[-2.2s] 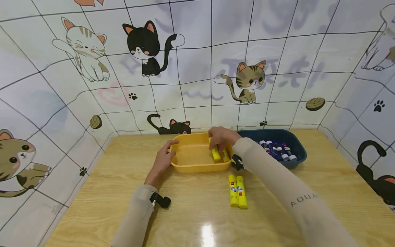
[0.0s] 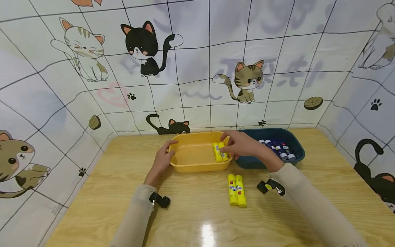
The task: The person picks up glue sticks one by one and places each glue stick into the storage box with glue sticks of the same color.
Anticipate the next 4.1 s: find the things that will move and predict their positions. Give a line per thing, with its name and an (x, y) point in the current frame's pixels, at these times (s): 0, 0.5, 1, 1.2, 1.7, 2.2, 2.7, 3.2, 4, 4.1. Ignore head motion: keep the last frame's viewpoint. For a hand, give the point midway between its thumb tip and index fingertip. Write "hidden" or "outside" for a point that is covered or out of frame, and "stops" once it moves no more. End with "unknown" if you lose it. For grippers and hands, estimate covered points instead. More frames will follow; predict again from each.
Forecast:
yellow glue stick: (241, 191) (241, 191) (241, 191) (241, 191) (241, 191) (241, 191) (243, 191) (247, 191) stops
right hand: (223, 146) (229, 159) (236, 170) (238, 173) (238, 176) (238, 180) (240, 182) (246, 182) stops

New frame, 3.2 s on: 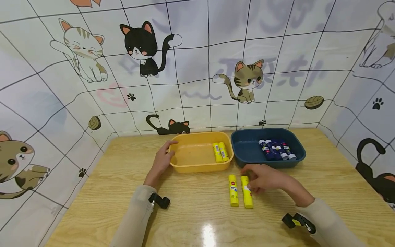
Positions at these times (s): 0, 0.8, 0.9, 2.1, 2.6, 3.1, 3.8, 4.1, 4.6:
yellow glue stick: (247, 191) (249, 192) (249, 191) (247, 185) (245, 182) (242, 175) (236, 168) (230, 164) (224, 157)
right hand: (246, 182) (244, 184) (244, 184) (242, 178) (239, 175) (238, 169) (231, 161) (226, 156) (221, 150)

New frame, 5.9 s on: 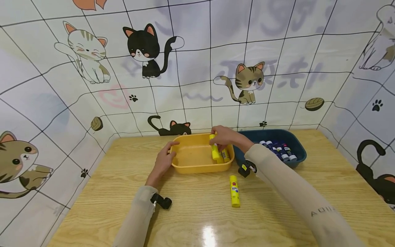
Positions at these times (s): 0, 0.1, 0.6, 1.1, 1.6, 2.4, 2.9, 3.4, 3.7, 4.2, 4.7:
yellow glue stick: (214, 147) (213, 148) (210, 152) (209, 152) (211, 155) stops
right hand: (212, 141) (211, 141) (209, 144) (208, 144) (209, 147) (209, 147) (211, 147) (218, 154) (223, 161) (230, 174) (230, 176)

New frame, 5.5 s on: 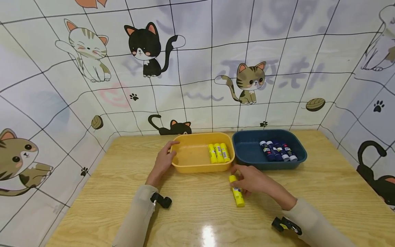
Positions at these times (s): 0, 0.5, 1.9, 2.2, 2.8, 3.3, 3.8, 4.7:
yellow glue stick: (237, 191) (239, 190) (240, 182) (239, 179) (235, 166) (224, 154) (216, 147) (206, 147)
right hand: (233, 181) (234, 184) (236, 177) (234, 172) (231, 158) (221, 147) (213, 139) (204, 141)

